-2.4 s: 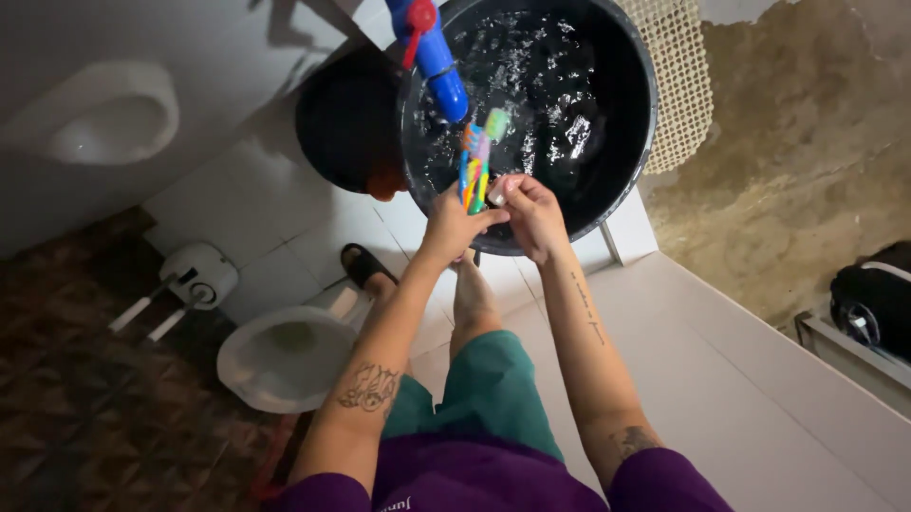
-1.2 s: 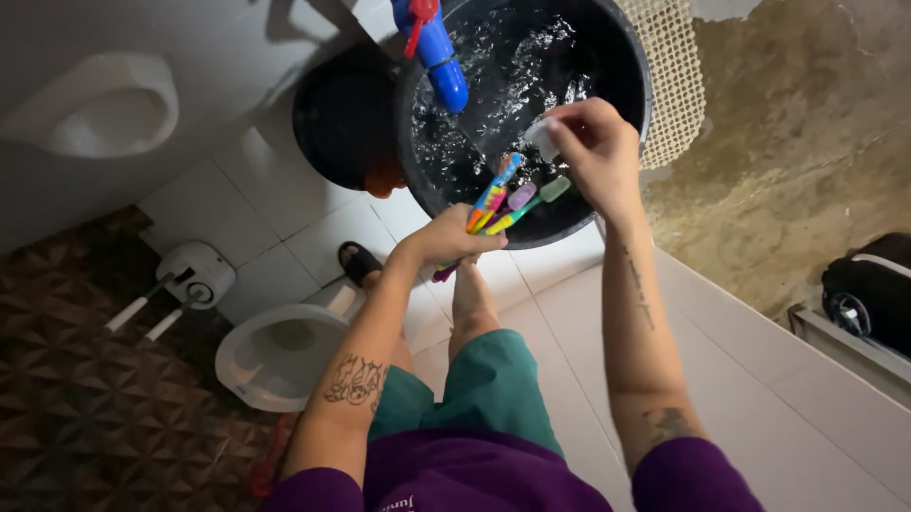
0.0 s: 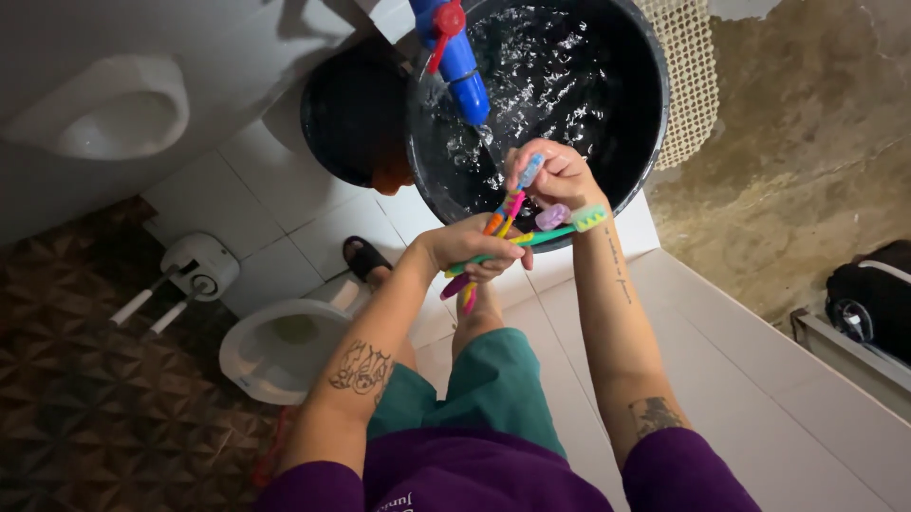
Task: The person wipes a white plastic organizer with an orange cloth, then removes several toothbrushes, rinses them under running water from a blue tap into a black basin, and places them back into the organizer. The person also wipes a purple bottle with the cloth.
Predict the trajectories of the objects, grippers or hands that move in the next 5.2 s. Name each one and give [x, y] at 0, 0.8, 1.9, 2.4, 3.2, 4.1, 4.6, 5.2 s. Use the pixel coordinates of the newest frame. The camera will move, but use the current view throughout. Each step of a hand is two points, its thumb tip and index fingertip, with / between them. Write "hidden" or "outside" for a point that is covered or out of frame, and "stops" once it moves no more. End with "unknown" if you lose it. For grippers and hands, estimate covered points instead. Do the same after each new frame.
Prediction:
bunch of colorful toothbrushes: [505, 235] [417, 213] [395, 212] [399, 212] [425, 218] [465, 210] [466, 206] [466, 177]
clear toothbrush cap: hidden hidden hidden hidden hidden hidden [524, 171] [509, 155]
left hand: [520, 254]/[523, 268] [439, 231]/[438, 232] [416, 236]/[418, 227] [421, 235]/[423, 226] [440, 243]/[443, 234] [486, 232]/[483, 214] [476, 221]/[475, 219] [484, 199]/[482, 192]
right hand: [538, 176]/[520, 168] [602, 149]/[609, 133] [509, 193]/[522, 174] [536, 176]/[543, 179] [485, 172]/[485, 166] [487, 186]/[483, 178] [529, 179]/[519, 145] [518, 168]/[513, 147]

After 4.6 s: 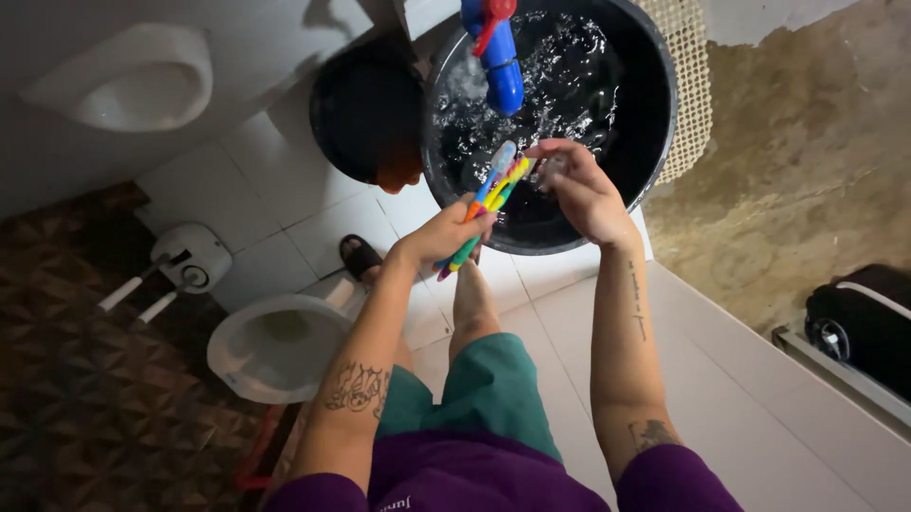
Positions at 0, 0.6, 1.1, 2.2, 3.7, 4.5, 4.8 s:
bunch of colorful toothbrushes: [485, 203] [488, 173] [477, 172] [495, 204] [496, 229] stops
clear toothbrush cap: [548, 169] [534, 154] [514, 182] [536, 171] hidden hidden hidden
left hand: [495, 218]/[493, 217] [506, 196]/[502, 190] [509, 185]/[505, 188] [515, 230]/[511, 230] [511, 250]/[502, 249] stops
right hand: [552, 178]/[544, 144] [542, 166]/[538, 146] [516, 190]/[515, 171] [531, 184]/[551, 145] [541, 212]/[542, 182] [542, 195]/[534, 176] [543, 195]/[534, 180]

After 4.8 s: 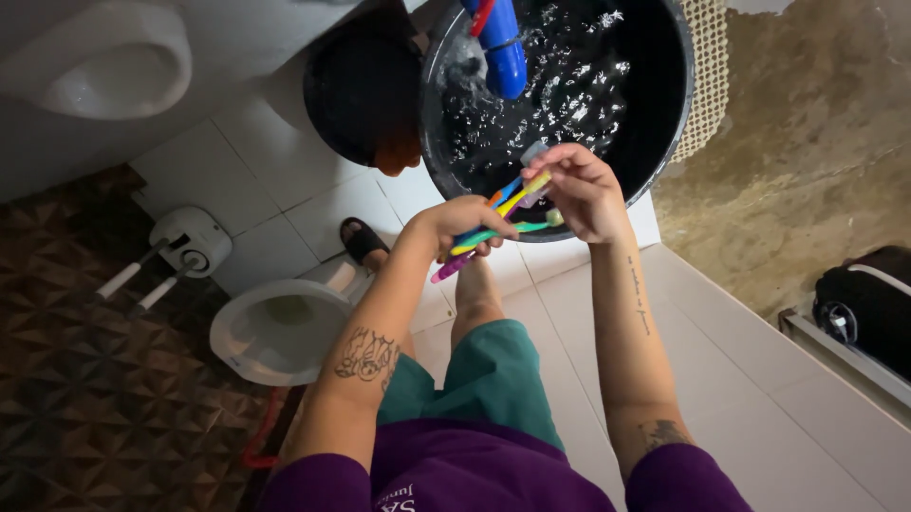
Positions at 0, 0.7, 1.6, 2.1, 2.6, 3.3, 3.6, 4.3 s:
bunch of colorful toothbrushes: [498, 213] [496, 205] [428, 173] [394, 132] [400, 105] [383, 131] [373, 166] [286, 197]
black water dipper: hidden hidden [489, 176] [514, 161] [452, 169] [502, 107] [531, 128] [531, 128]
left hand: [512, 232]/[507, 235] [511, 227]/[515, 231] [446, 187]/[452, 168] [416, 137]/[408, 127] [405, 113]/[396, 109] [405, 142]/[410, 132] [387, 177]/[398, 178] [323, 202]/[349, 187]
right hand: [553, 175]/[545, 159] [521, 180]/[522, 163] [525, 173]/[538, 170] [526, 214]/[529, 222] [473, 228]/[477, 235] [467, 148]/[483, 126] [372, 151]/[377, 159] [240, 200]/[239, 143]

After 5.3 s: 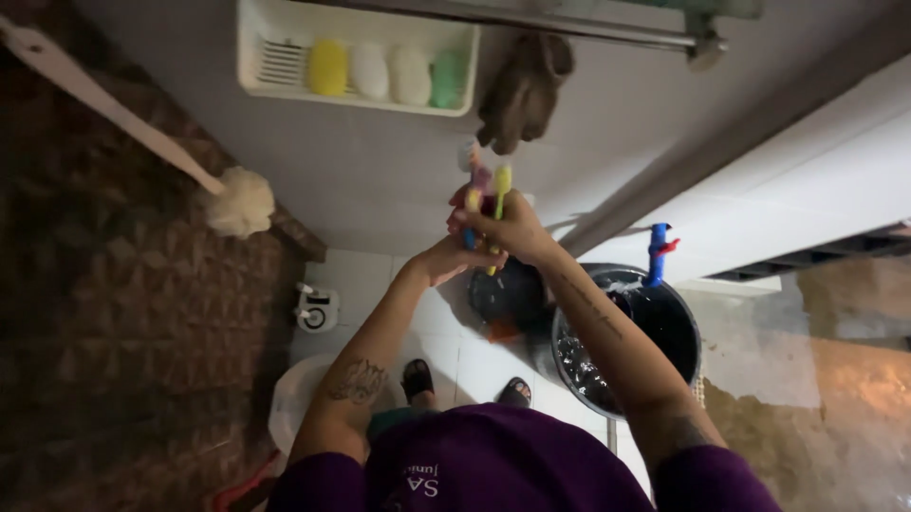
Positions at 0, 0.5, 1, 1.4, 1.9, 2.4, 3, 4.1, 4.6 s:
bunch of colorful toothbrushes: [484, 210] [426, 126] outside outside outside outside outside hidden hidden
left hand: [499, 262]/[503, 242] [441, 180]/[440, 179] outside unknown
right hand: [459, 213]/[456, 204] [385, 119]/[385, 107] unknown

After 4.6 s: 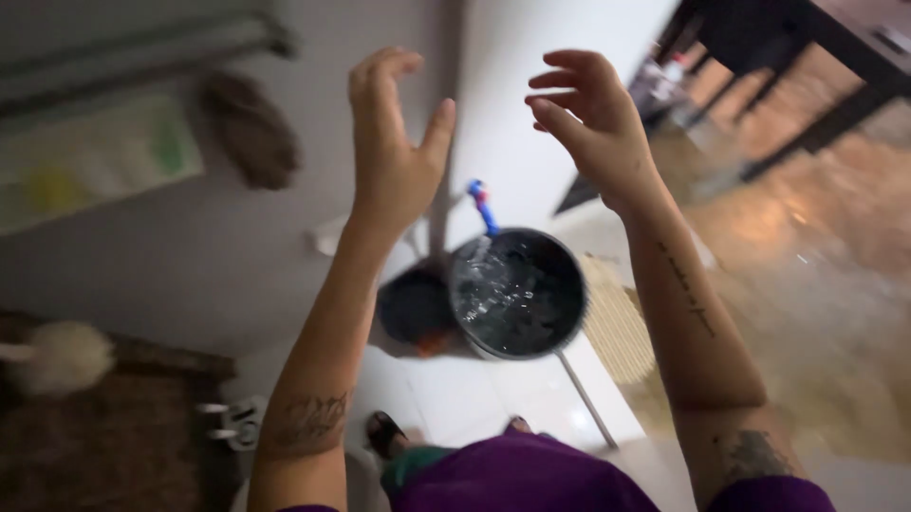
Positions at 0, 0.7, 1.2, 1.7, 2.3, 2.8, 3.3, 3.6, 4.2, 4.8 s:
purple pump bottle: hidden [615, 90] [615, 90] [615, 90] [603, 112] [569, 163] [415, 287] [382, 318] [376, 320] [385, 319]
orange cloth: [430, 341] [430, 341] [430, 341] [430, 341] [430, 341] [430, 341] [430, 341] [430, 341] [431, 321] [435, 314]
left hand: [445, 104]/[410, 58] [564, 210]/[556, 197] [579, 217]/[583, 204] [567, 220]/[562, 206] [576, 232]/[563, 222] [571, 245]/[533, 209] [447, 310]/[421, 299] [416, 334]/[395, 331] [401, 330]/[382, 326] [403, 322]/[379, 319]
right hand: [535, 106]/[546, 58] [620, 216]/[621, 198] [617, 216]/[615, 204] [578, 176]/[588, 154] [574, 173]/[591, 148] [568, 225]/[548, 189] [480, 287]/[470, 273] [460, 314]/[456, 309] [441, 304]/[449, 303] [440, 302]/[443, 283]

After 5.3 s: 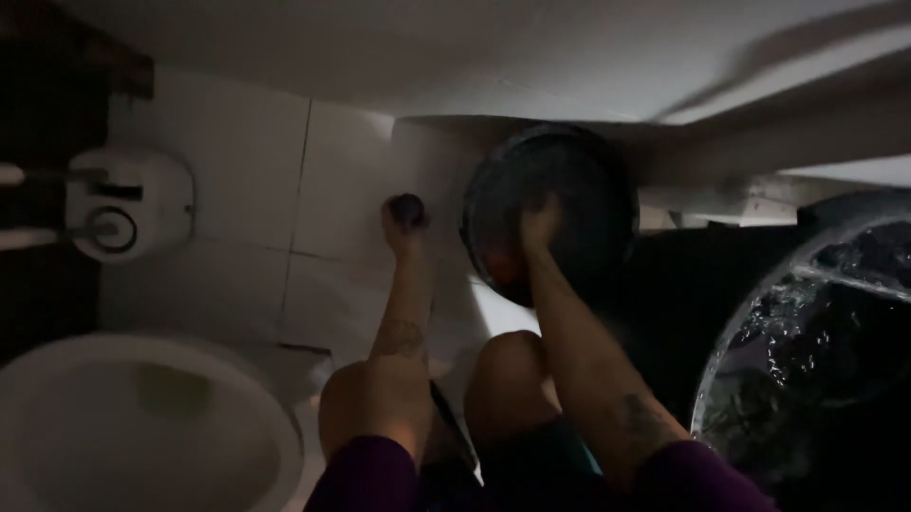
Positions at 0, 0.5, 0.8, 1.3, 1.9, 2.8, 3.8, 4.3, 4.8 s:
purple pump bottle: [406, 213] [380, 206] stops
orange cloth: [504, 256] [513, 240] [536, 246] [496, 253] [455, 278] [448, 307] [456, 266] [501, 215] [506, 94]
left hand: [452, 272]/[426, 239] [521, 270]/[490, 203] [506, 235]/[496, 212] [505, 278]/[465, 237] [417, 250]/[433, 238] [530, 387]/[518, 390] [433, 253]/[414, 241] [496, 253]/[490, 236] [483, 131]/[495, 141]
right hand: [530, 196]/[535, 191] [545, 215]/[536, 213] [593, 241]/[600, 242] [558, 208]/[521, 193] [478, 299]/[468, 296] [421, 305]/[450, 312] [494, 218]/[479, 218] [548, 178]/[555, 154] [466, 137]/[502, 86]

